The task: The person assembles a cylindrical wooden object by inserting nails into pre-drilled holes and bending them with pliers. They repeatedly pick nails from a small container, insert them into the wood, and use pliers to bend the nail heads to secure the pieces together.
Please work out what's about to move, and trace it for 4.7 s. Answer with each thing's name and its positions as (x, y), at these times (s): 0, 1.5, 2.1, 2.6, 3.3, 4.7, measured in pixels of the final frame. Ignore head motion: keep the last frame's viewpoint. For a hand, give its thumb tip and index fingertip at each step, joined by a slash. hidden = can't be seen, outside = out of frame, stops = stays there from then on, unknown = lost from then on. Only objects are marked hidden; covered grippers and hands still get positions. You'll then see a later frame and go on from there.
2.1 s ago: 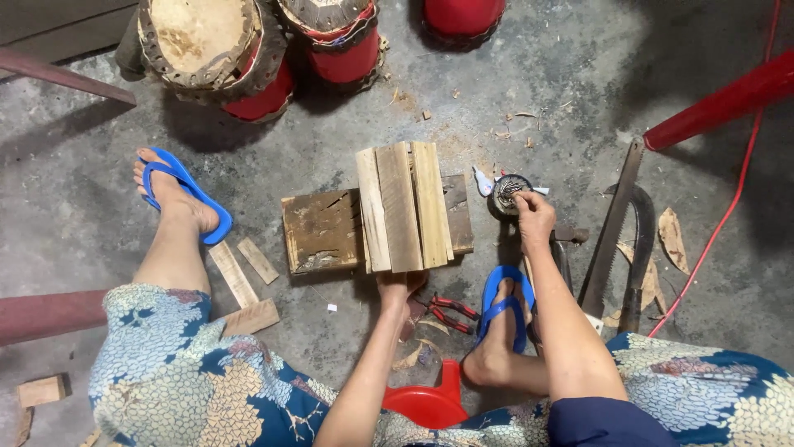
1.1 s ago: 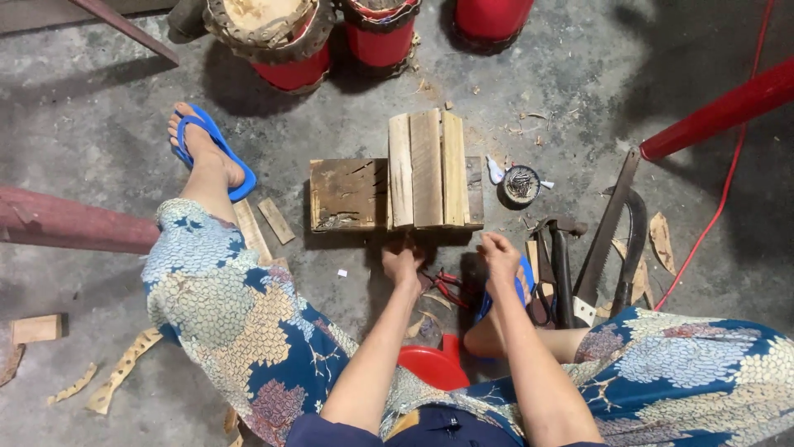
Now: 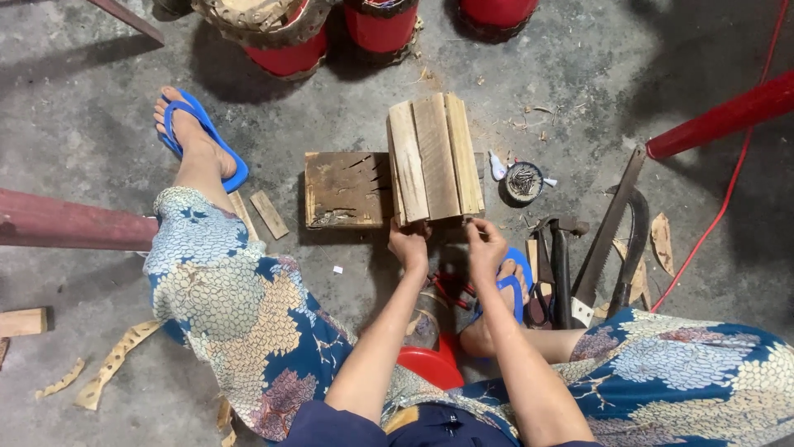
red-handled pliers: (449, 288) (449, 288) (449, 288) (449, 288) (445, 296) (464, 241)
left hand: (414, 230)/(401, 216) (420, 245)/(415, 240) (434, 237)/(436, 233) (437, 235)/(432, 230) stops
right hand: (470, 225)/(471, 219) (449, 220)/(451, 233) (451, 222)/(448, 233) (451, 225)/(449, 236) (446, 307)/(454, 280) (459, 259)/(474, 227)

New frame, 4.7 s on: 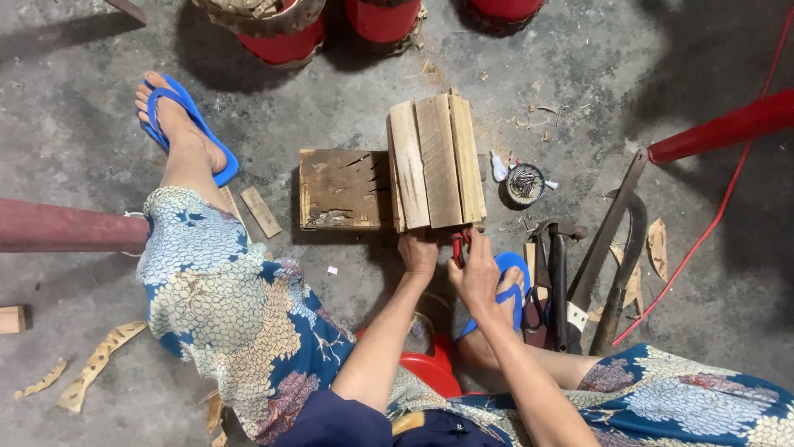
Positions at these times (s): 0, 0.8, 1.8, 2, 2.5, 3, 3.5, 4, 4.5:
left hand: (430, 230)/(427, 227) (430, 230)/(428, 230) (427, 236)/(428, 243) (429, 238)/(429, 249) (432, 250)/(431, 252) (431, 253)/(433, 251) (431, 255)/(433, 253) (430, 250)/(432, 252) (420, 219)/(410, 172)
right hand: (453, 261)/(470, 230) (453, 261)/(464, 235) (456, 258)/(466, 237) (459, 252)/(472, 230) (459, 258)/(468, 235) (464, 246)/(475, 225) (458, 258)/(470, 233) (461, 251)/(472, 231) (462, 249)/(473, 231)

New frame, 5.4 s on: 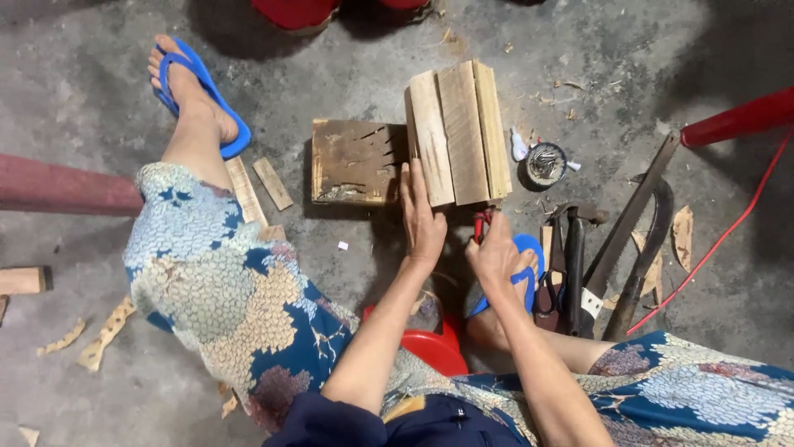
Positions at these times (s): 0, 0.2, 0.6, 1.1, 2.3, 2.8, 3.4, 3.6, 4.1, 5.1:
wooden stave cylinder: (458, 135) (454, 136) (460, 122) (460, 118) (456, 119) (455, 116) (466, 133) (463, 134) (457, 151) (455, 146)
red-handled pliers: (481, 225) (488, 231) (490, 230) (489, 232) (451, 266) (478, 283) stops
left hand: (433, 209)/(415, 158) (428, 211)/(412, 189) (443, 188)/(421, 179) (449, 184)/(438, 189) (442, 191)/(431, 195) (428, 179)/(420, 184) (441, 152)/(427, 167) (439, 145)/(420, 163) (370, 114)/(389, 100) (388, 111)/(409, 100)
right hand: (479, 234)/(488, 221) (482, 245)/(493, 232) (480, 250)/(495, 238) (478, 252)/(492, 238) (454, 282)/(463, 264) (503, 204)/(532, 158) (505, 192)/(521, 131) (501, 196)/(515, 129) (545, 139)/(533, 114) (520, 127)/(502, 113)

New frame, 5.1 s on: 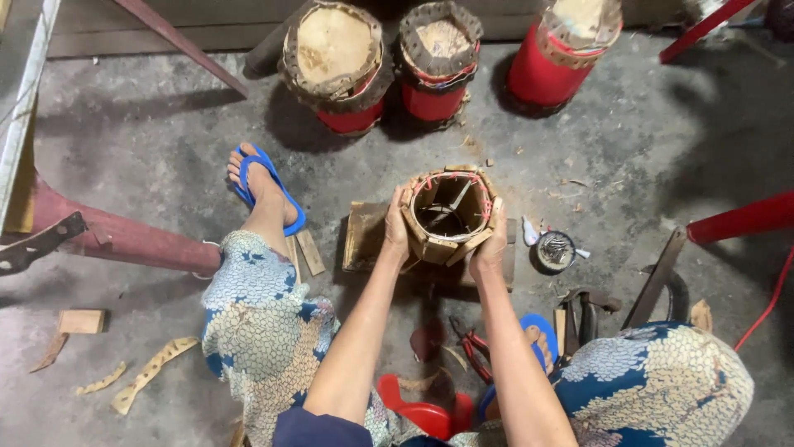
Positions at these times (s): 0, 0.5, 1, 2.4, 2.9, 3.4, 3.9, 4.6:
wooden stave cylinder: (449, 215) (476, 259) stops
left hand: (396, 185)/(415, 177) (310, 198)/(331, 185) (294, 212)/(312, 200) (309, 222)/(323, 209) (305, 258)/(315, 242) (286, 241)/(295, 225) (266, 208)/(277, 198) (300, 229)/(306, 214)
right hand: (502, 203)/(490, 191) (757, 434)/outside unknown

